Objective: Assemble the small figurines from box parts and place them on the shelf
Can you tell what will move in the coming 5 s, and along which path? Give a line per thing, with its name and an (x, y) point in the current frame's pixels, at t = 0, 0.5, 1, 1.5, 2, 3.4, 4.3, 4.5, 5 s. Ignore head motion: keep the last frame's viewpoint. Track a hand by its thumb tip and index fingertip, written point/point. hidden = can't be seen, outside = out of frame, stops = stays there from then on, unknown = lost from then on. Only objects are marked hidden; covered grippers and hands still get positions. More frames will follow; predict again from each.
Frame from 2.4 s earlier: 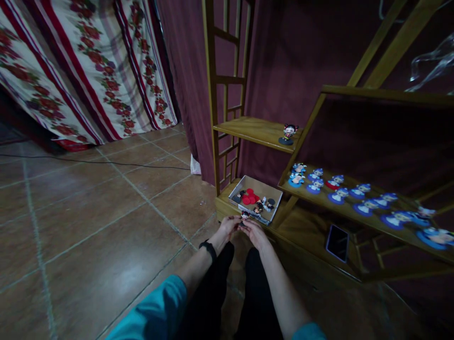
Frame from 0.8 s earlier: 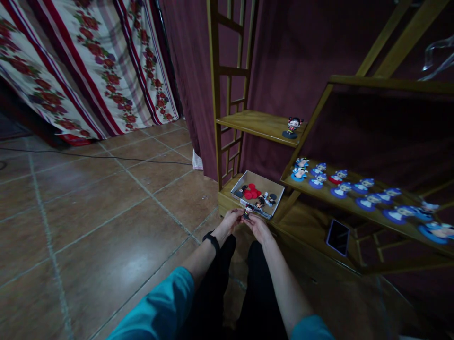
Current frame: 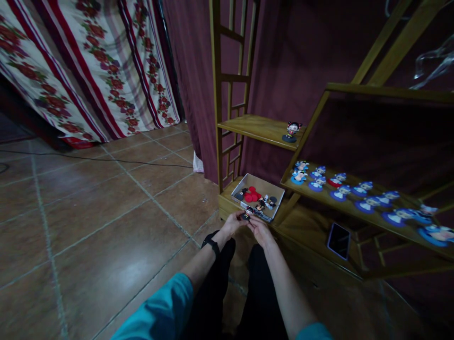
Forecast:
small black-haired figurine on dark base: (246, 215) (244, 213) (243, 215) (234, 204) (237, 202) (246, 214) (247, 215) (244, 213) (233, 187)
left hand: (250, 224)/(249, 214) (249, 223)/(247, 213) (248, 224)/(244, 215) (240, 213)/(238, 206) (242, 211)/(241, 205) (245, 222)/(247, 212) (248, 223)/(248, 217) (247, 220)/(247, 216) (238, 194)/(238, 187)

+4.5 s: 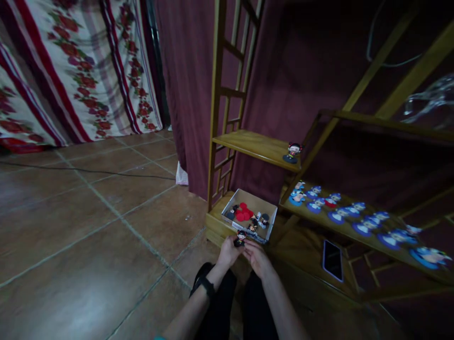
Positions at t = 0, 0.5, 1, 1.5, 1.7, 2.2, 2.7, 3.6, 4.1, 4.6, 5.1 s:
small black-haired figurine on dark base: (240, 239) (232, 211) (270, 124) (290, 140) (294, 140) (291, 141) (298, 144) stops
left hand: (245, 248)/(245, 243) (238, 220)/(236, 211) (276, 138)/(272, 132) (295, 151)/(296, 146) (298, 154)/(299, 150) (296, 154)/(297, 151) (307, 154)/(304, 153) (291, 146)/(290, 141) (295, 161)/(289, 157) stops
right hand: (245, 244)/(245, 240) (252, 245)/(248, 242) (250, 242)/(248, 241) (254, 241)/(252, 240) (254, 240)/(253, 239) (254, 240)/(253, 239) (252, 241)/(251, 240) (252, 243)/(253, 243) (249, 245)/(251, 245) stops

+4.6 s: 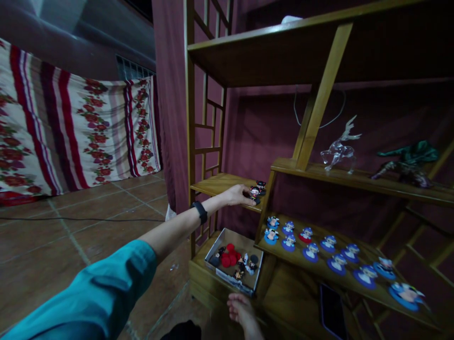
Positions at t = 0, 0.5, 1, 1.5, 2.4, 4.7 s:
small black-haired figurine with pale face: hidden hidden hidden hidden (231, 250) (209, 241)
left hand: (256, 205)/(253, 201) (254, 205)/(254, 200) (251, 194)/(258, 183) (257, 195)/(265, 185) (224, 203)/(226, 195) (207, 243)/(207, 240)
right hand: (229, 300)/(232, 300) (229, 301)/(231, 301) (227, 300)/(230, 299) (227, 301)/(230, 300) (231, 301)/(233, 300) (220, 259)/(218, 252)

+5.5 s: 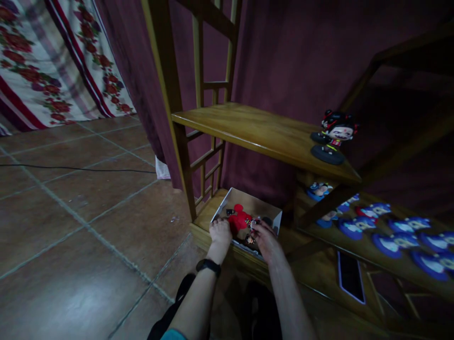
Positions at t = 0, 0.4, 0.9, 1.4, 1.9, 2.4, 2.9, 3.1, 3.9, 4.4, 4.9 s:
small black-haired figurine with pale face: (254, 225) (264, 225) (259, 221) (251, 220) (250, 221) (251, 221) (246, 221) (245, 221) (239, 220) stops
left hand: (226, 228)/(228, 224) (230, 222)/(231, 220) (240, 222)/(241, 217) (241, 221)/(241, 218) (238, 218)/(239, 218) stops
right hand: (254, 225)/(255, 221) (258, 223)/(259, 218) (250, 219)/(253, 213) (248, 219)/(251, 213) (248, 218)/(250, 215) (247, 218)/(249, 212) (247, 217)/(248, 211) (246, 218)/(248, 212) (246, 219)/(247, 212) stops

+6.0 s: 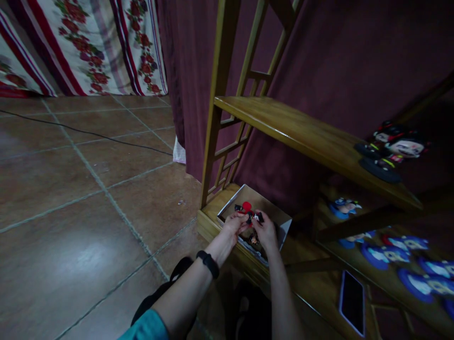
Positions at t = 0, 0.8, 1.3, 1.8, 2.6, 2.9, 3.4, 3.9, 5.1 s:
small black-haired figurine with pale face: (257, 217) (255, 217) (249, 210) (247, 210) (249, 209) (252, 211) (252, 221) (251, 269) (240, 287)
round dark figurine base: (249, 218) (248, 221) (247, 218) (249, 218) (253, 216) (254, 218) (255, 229) (251, 283) (236, 301)
left hand: (249, 216)/(245, 218) (248, 216)/(245, 219) (245, 214)/(241, 215) (245, 217)/(243, 215) (251, 216)/(248, 213) (254, 219)/(252, 216) (255, 233)/(252, 227) (253, 287)/(249, 271) (239, 298)/(236, 294)
right hand: (254, 220)/(254, 212) (253, 221)/(256, 209) (253, 218)/(254, 210) (254, 217)/(253, 210) (258, 219)/(256, 212) (261, 222)/(259, 215) (262, 235)/(261, 225) (261, 285)/(259, 266) (240, 303)/(242, 293)

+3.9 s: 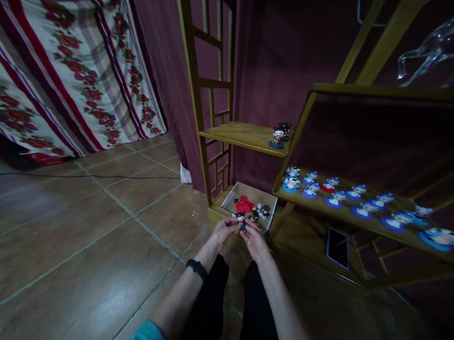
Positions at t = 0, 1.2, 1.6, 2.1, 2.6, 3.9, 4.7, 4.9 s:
small black-haired figurine with pale face: (240, 220) (238, 235) (236, 237) (235, 235) (237, 235) (235, 231) stops
round dark figurine base: (242, 228) (237, 244) (235, 246) (235, 243) (237, 243) (233, 238) stops
left hand: (241, 226)/(240, 222) (239, 241)/(237, 240) (236, 242)/(234, 241) (234, 238)/(228, 235) (235, 237)/(228, 232) (236, 245)/(235, 232) stops
right hand: (247, 227)/(247, 220) (239, 242)/(241, 240) (237, 243)/(239, 241) (237, 242)/(238, 236) stops

